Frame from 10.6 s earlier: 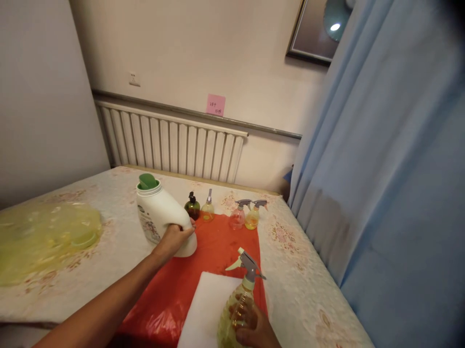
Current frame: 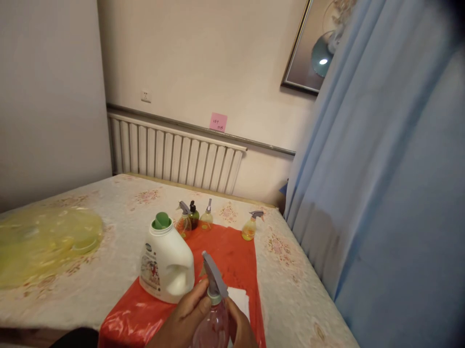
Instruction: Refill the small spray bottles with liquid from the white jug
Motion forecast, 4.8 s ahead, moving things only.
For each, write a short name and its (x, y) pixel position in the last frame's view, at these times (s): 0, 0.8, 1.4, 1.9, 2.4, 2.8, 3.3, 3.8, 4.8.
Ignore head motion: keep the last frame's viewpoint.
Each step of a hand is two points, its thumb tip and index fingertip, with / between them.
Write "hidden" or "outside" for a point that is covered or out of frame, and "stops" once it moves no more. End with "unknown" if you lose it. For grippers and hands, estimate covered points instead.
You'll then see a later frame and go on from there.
gray spray head with dip tube: (214, 277) (215, 279) (214, 280) (206, 249) (197, 248) (184, 245) (181, 246) (194, 249) (200, 251)
left hand: (212, 295)/(221, 286) (216, 297)/(219, 287) (216, 298)/(214, 287) (212, 265)/(213, 260) (206, 262)/(209, 270) (194, 257)/(198, 260) (192, 258)/(196, 261) (200, 263)/(200, 274) (207, 269)/(203, 279)
right hand: outside/(222, 293) outside/(217, 294) outside/(215, 296) outside/(211, 301) outside/(211, 299) outside/(210, 299) stops

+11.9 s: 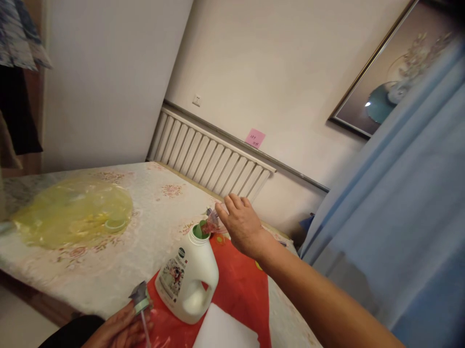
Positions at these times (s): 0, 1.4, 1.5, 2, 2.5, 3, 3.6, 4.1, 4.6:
pink spray bottle: (217, 221) (236, 297) (237, 306) (235, 324) (233, 330) (233, 335) (234, 340) (234, 342) (236, 344)
gray spray head with dip tube: hidden (189, 258) (197, 253) (216, 259) (222, 271) (227, 281) (233, 278) (244, 279) (243, 282)
right hand: (229, 224)/(218, 206) (233, 324)/(240, 275) (234, 333)/(242, 282) outside/(242, 293) outside/(238, 294) outside/(234, 302) outside/(233, 304) outside/(236, 302) outside/(234, 302)

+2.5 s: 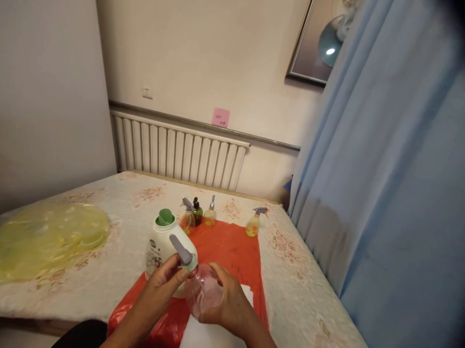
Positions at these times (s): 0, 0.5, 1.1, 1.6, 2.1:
pink spray bottle: (204, 292) (204, 296) (205, 299) stops
gray spray head with dip tube: (176, 248) (187, 256) (194, 251) (204, 249) (203, 251)
right hand: (202, 316)/(208, 263) (200, 322)/(204, 271) (197, 328)/(204, 272) (197, 328)/(207, 270) (196, 329)/(203, 271)

